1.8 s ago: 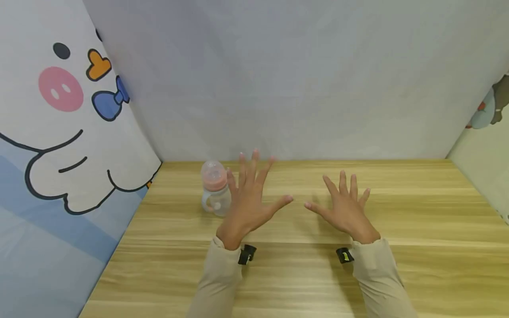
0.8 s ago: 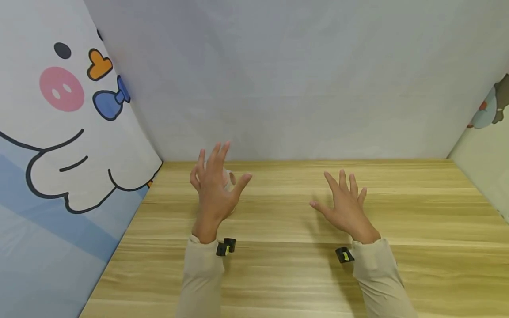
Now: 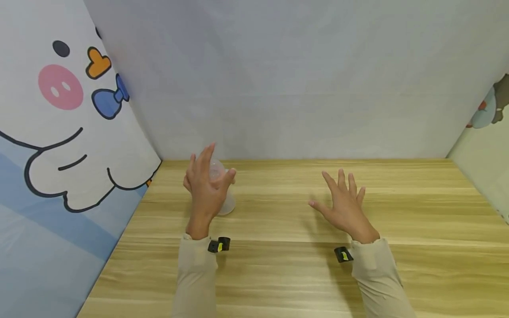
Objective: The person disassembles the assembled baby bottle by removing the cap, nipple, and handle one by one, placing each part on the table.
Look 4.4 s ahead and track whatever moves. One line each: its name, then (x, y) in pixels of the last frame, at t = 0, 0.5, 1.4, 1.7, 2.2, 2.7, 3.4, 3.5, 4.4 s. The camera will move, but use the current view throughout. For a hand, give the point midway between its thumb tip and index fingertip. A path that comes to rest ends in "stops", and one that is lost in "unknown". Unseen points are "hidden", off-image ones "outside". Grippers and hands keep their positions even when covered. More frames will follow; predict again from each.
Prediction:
clear baby bottle with pale blue handles: (223, 198) (223, 198) (223, 198) (222, 194) (222, 195) (230, 192) (234, 189) (237, 190) (258, 192)
clear dome bottle cap: (215, 169) (215, 169) (215, 169) (216, 168) (216, 169) (229, 161) (243, 155) (248, 157) (278, 167)
bottle nipple with pink screw ring: (216, 178) (216, 178) (216, 178) (216, 177) (217, 178) (228, 170) (240, 165) (244, 167) (271, 175)
left hand: (223, 157) (212, 158) (211, 169) (214, 174) (222, 183) (229, 179) (236, 176) (239, 175) (262, 184)

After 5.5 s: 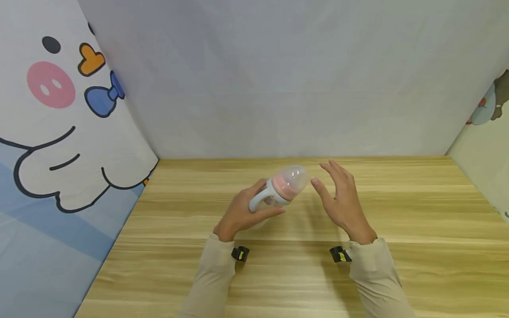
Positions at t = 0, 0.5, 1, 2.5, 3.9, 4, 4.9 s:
clear baby bottle with pale blue handles: (271, 196) (273, 198) (276, 198) (289, 202) (297, 207) (296, 207) (293, 205)
clear dome bottle cap: (294, 178) (298, 179) (302, 180) (315, 186) (323, 187) stops
bottle nipple with pink screw ring: (287, 184) (291, 186) (294, 187) (307, 192) (316, 196) stops
left hand: (276, 197) (279, 197) (282, 198) (293, 201) (302, 207) (301, 207) (297, 206)
right hand: (310, 171) (307, 171) (306, 169) (309, 173) (322, 171) stops

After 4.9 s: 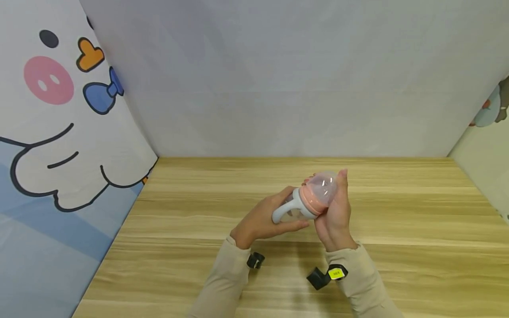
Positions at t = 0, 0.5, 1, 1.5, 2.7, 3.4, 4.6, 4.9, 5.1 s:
clear dome bottle cap: (323, 186) (326, 181) (328, 176) (335, 176) (344, 169) (350, 173) (355, 169) stops
right hand: (322, 172) (325, 166) (326, 165) (330, 164) (336, 160) (343, 163) (347, 161) stops

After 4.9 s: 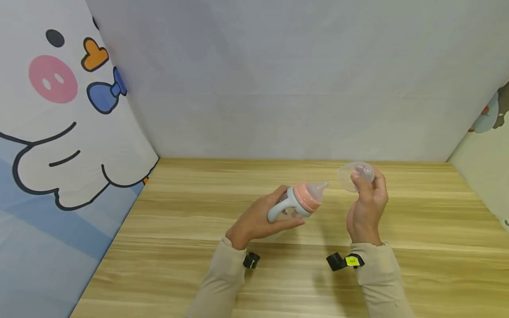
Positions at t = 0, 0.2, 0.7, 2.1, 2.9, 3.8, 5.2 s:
clear dome bottle cap: (356, 176) (357, 176) (360, 176) (365, 178) (364, 181) (366, 185) (370, 196)
right hand: (348, 168) (350, 169) (352, 168) (356, 170) (355, 174) (357, 177) (363, 187)

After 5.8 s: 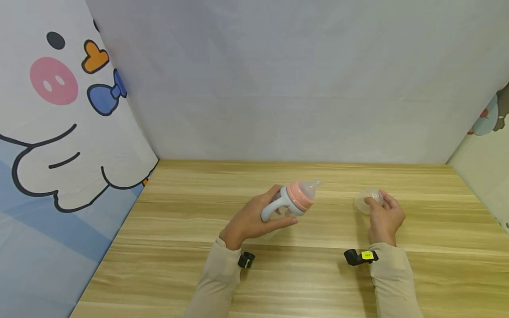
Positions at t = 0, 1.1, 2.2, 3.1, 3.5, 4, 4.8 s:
right hand: (363, 192) (361, 194) (361, 194) (369, 179) (361, 170) (338, 168) (325, 171)

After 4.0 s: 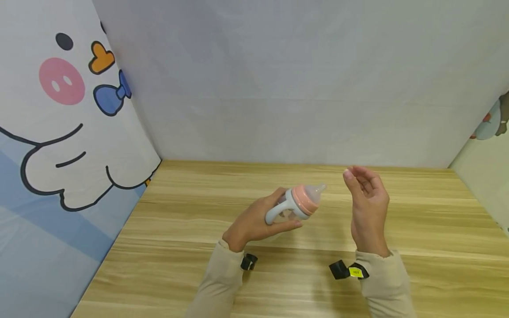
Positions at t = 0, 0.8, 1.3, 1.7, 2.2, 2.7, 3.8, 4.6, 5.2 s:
right hand: (340, 169) (328, 172) (321, 173) (315, 176) (302, 182) (291, 188) (294, 187) (298, 186) (301, 184)

